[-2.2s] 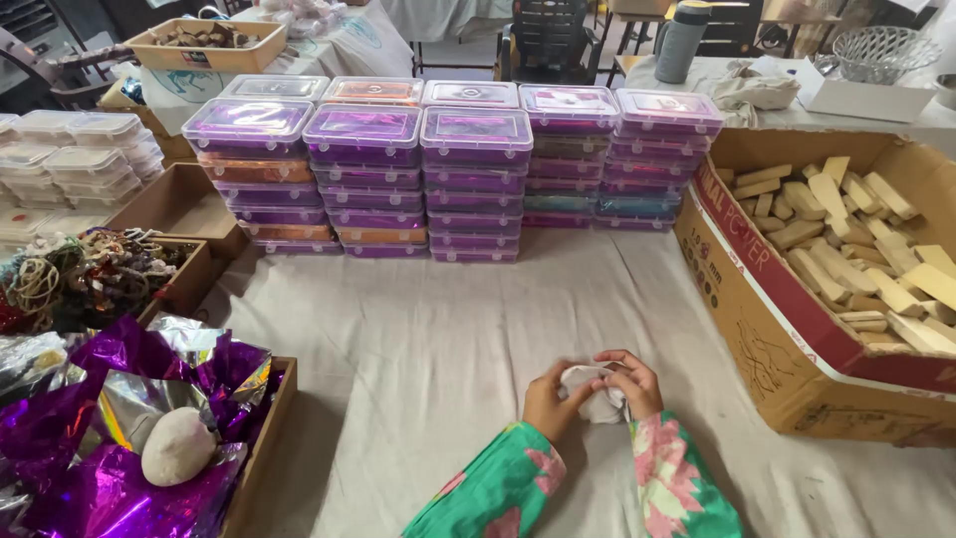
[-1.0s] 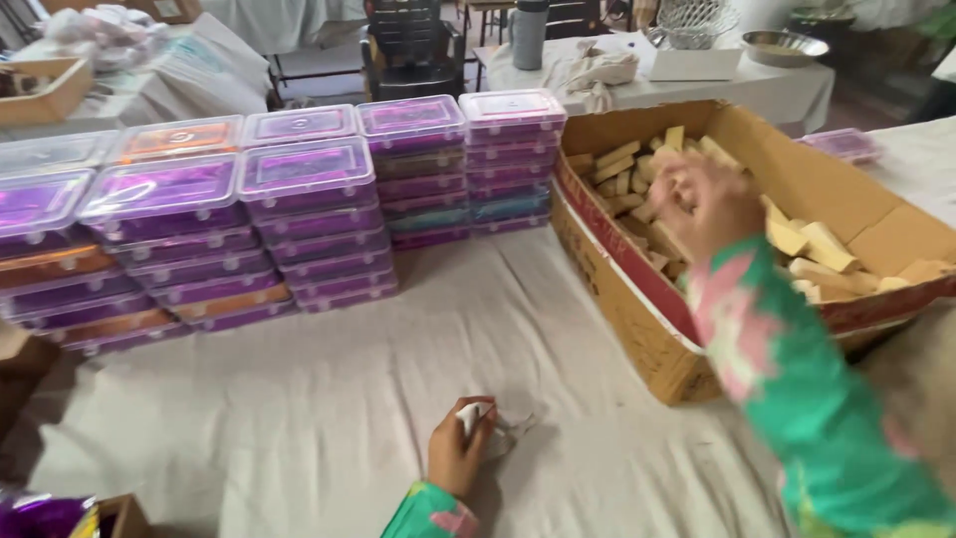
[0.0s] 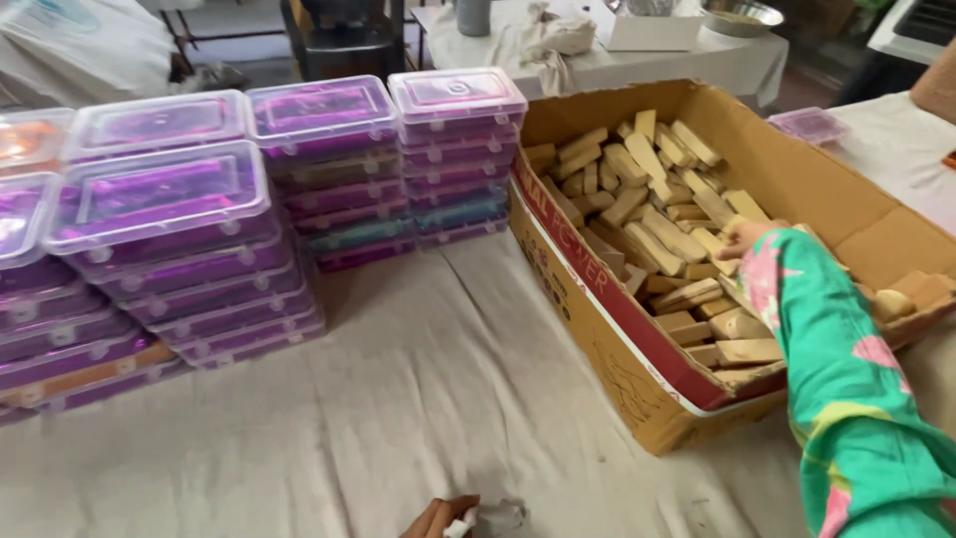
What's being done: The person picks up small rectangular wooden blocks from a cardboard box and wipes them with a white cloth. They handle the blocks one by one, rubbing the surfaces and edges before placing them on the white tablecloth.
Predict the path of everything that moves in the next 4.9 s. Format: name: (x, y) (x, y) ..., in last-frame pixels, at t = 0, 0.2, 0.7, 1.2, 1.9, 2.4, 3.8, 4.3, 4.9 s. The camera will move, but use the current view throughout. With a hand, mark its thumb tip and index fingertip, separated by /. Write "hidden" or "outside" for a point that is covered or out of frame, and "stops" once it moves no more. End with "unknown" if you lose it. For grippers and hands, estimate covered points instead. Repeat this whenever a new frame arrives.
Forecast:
small white cloth: (478, 520) (477, 529) (475, 527) (476, 528) (472, 525) (484, 531) outside outside outside
pale rectangular wooden block: hidden hidden (704, 230) (871, 147) (710, 283) (719, 290) outside outside outside
pale rectangular wooden block: hidden hidden hidden hidden hidden hidden (398, 520) outside outside
left hand: (459, 511)/(465, 495) (460, 525)/(469, 505) (459, 521)/(463, 500) (460, 532)/(469, 504) outside/(468, 497) outside/(481, 501) outside outside outside
right hand: (712, 260)/(723, 243) (706, 276)/(727, 253) (721, 240)/(712, 217) (894, 153)/(861, 136) (719, 308)/(727, 283) (719, 316)/(727, 279) (405, 510)/(421, 491) (406, 526)/(398, 509) (422, 495)/(404, 477)

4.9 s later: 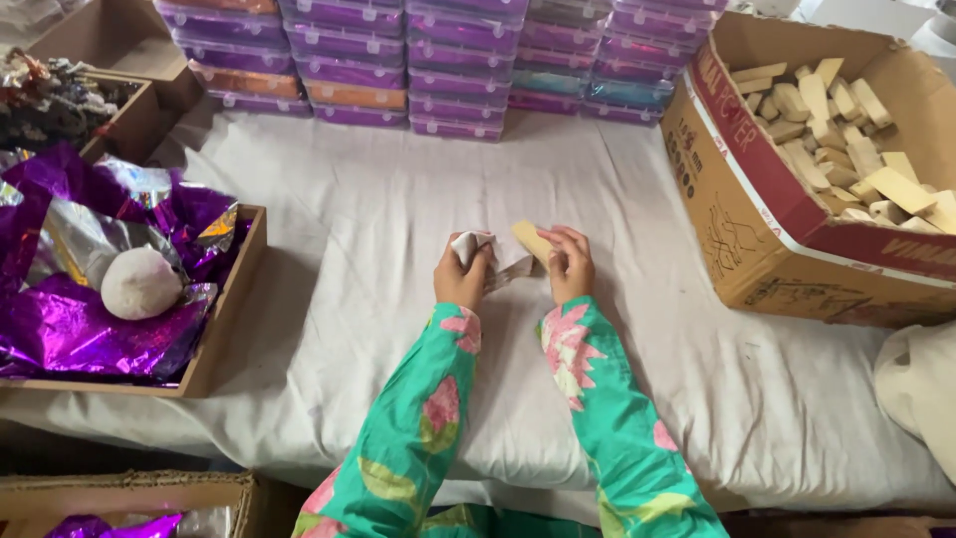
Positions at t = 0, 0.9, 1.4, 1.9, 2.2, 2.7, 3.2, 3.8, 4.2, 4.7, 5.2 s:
small white cloth: (487, 251) (541, 240) (511, 264) (528, 265) (516, 272) (521, 277) (517, 273) (506, 279) (525, 270) (538, 267) (541, 266)
pale rectangular wooden block: (515, 271) (507, 259) (511, 280) (509, 275) (510, 269) (529, 268) (536, 269) (532, 265) (527, 267) (518, 272) (518, 272)
left hand: (483, 245)/(480, 239) (478, 274)/(475, 235) (505, 289)/(496, 249) (503, 289)/(488, 240) (497, 284)/(486, 237) (498, 284)/(480, 232) (500, 284)/(478, 233) (494, 284)/(483, 241) (497, 280)/(489, 261) (497, 278)/(492, 262) (505, 284)/(493, 263)
right hand: (554, 250)/(545, 233) (569, 248)/(558, 237) (521, 271)/(527, 263) (532, 274)/(525, 251) (518, 277)/(513, 259) (518, 283)/(512, 262) (516, 285)/(512, 271) (509, 289)/(502, 272) (517, 281)/(518, 268) (531, 279)/(531, 264) (539, 278)/(537, 262)

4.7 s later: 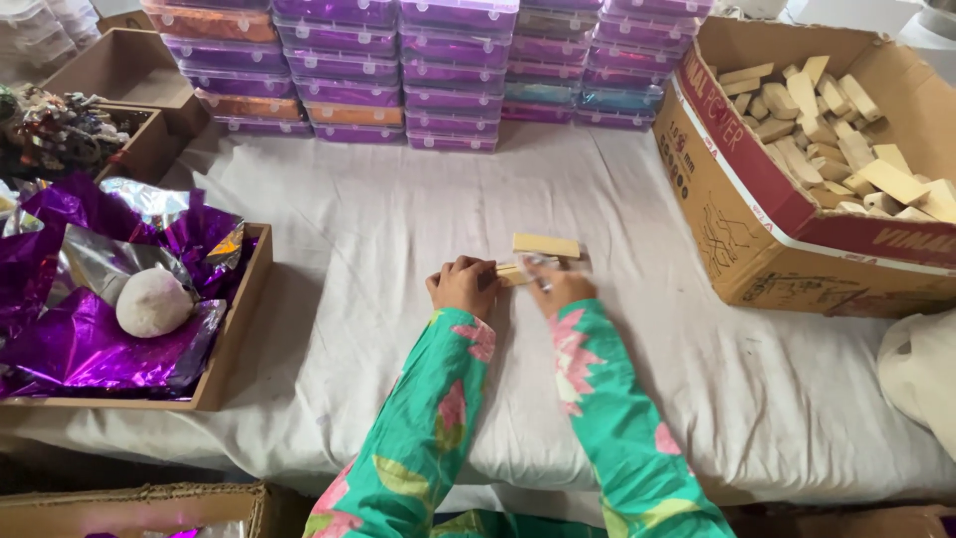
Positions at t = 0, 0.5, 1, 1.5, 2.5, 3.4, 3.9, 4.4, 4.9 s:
small white cloth: (538, 267) (541, 267) (545, 266) (547, 265) (546, 263) (538, 261) (535, 255) (505, 263) (505, 263)
pale rectangular wooden block: (518, 273) (518, 273) (521, 272) (523, 272) (522, 272) (519, 263) (516, 256) (532, 254) (530, 256)
left hand: (498, 280)/(492, 264) (506, 286)/(493, 265) (507, 285)/(493, 266) (507, 287)/(493, 266) (508, 284)/(494, 264) (498, 268)/(493, 250) (505, 267)/(498, 247) (502, 275)/(491, 236) (499, 277)/(489, 239)
right hand: (531, 280)/(531, 266) (539, 279)/(536, 263) (546, 275)/(543, 261) (544, 276)/(543, 262) (549, 273)/(546, 256) (546, 268)/(536, 249) (540, 272)/(528, 246) (517, 281)/(502, 263) (519, 288)/(499, 262)

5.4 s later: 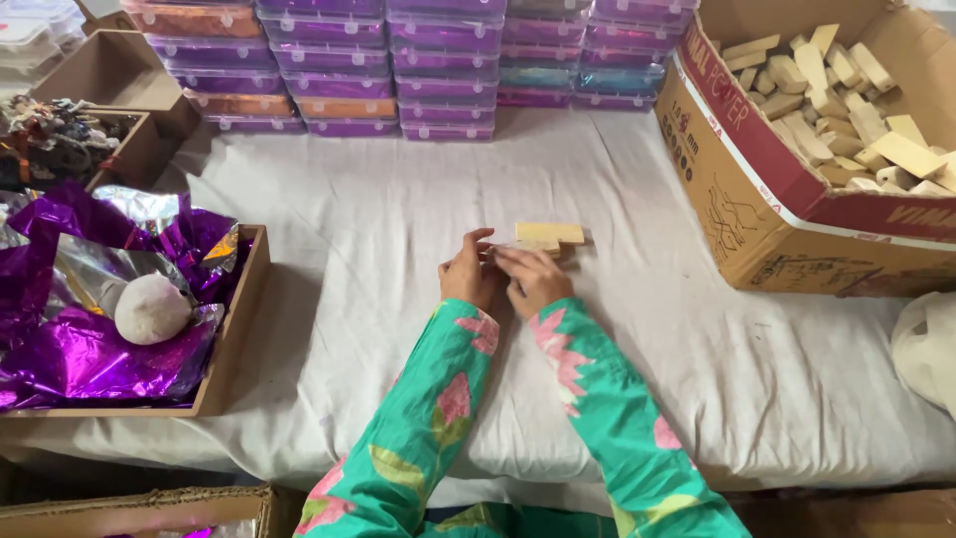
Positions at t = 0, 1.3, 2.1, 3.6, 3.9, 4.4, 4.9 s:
small white cloth: (503, 251) (514, 254) (539, 242) (534, 247) (506, 255) (503, 252) (563, 251)
right hand: (517, 279)/(498, 254) (528, 276)/(507, 248) (555, 265)/(537, 235) (543, 265)/(526, 241) (521, 281)/(504, 260) (521, 279)/(502, 255) (573, 260)/(562, 243)

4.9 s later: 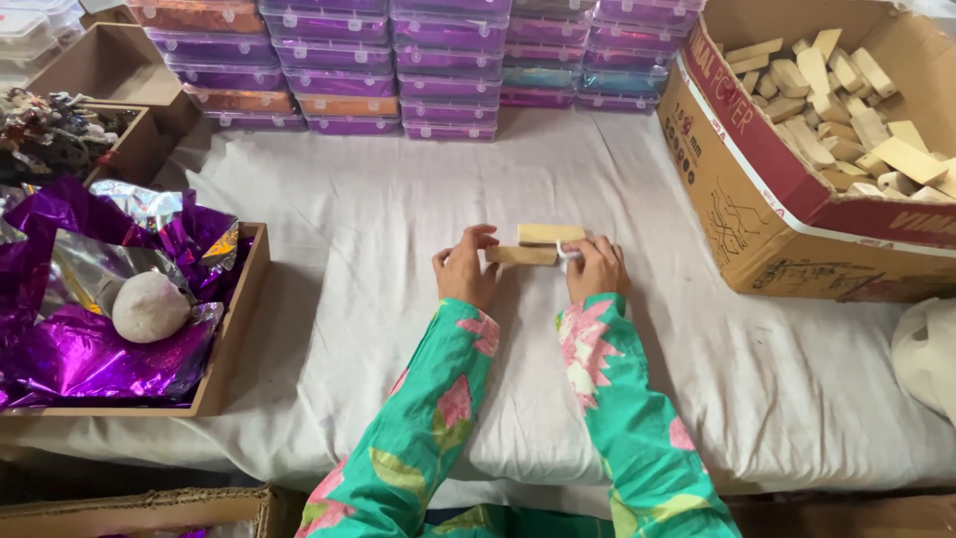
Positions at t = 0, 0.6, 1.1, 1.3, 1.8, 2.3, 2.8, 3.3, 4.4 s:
small white cloth: (566, 253) (564, 242) (553, 249) (521, 267) (528, 266) (533, 262) (545, 250) stops
left hand: (507, 265)/(491, 230) (525, 282)/(511, 249) (520, 289)/(497, 225) (509, 286)/(492, 223) (514, 288)/(496, 229) stops
right hand: (576, 263)/(565, 245) (576, 253)/(563, 235) (565, 261)/(554, 250) (528, 279)/(517, 269) (536, 278)/(526, 266) (543, 276)/(528, 261) (559, 268)/(544, 251) stops

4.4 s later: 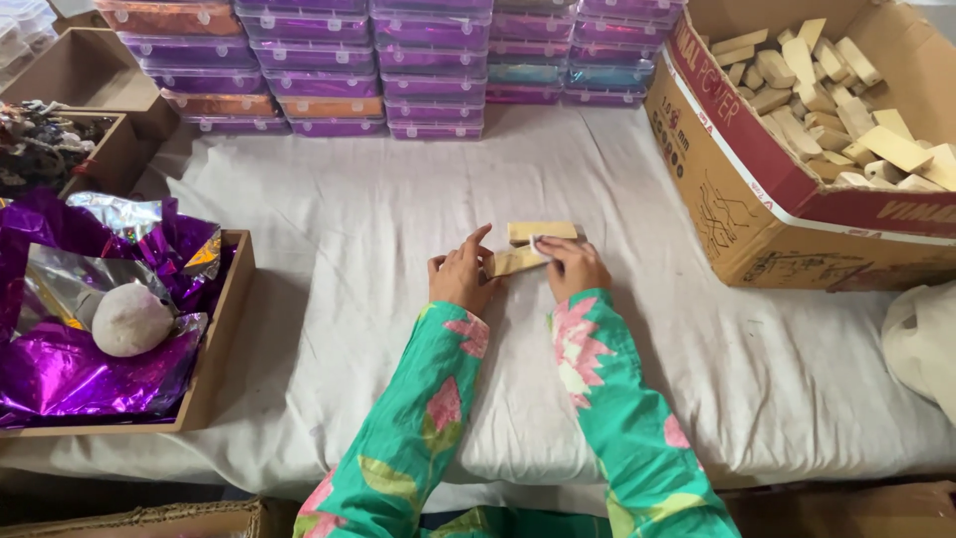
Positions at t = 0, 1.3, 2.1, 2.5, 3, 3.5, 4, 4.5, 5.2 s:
small white cloth: (538, 247) (515, 258) (543, 241) (531, 247) (499, 261) (490, 261) (520, 252) (539, 243) (513, 260)
left hand: (499, 282)/(487, 227) (501, 285)/(487, 229) (508, 285)/(488, 228) (502, 282)/(485, 225) (496, 280)/(484, 227) (495, 278)/(482, 256) stops
right hand: (552, 263)/(536, 246) (527, 274)/(510, 258) (553, 263)/(538, 244) (539, 265)/(524, 249) (515, 282)/(500, 266) (509, 282)/(490, 261) (531, 273)/(512, 252) (553, 264)/(535, 242) (530, 273)/(510, 251)

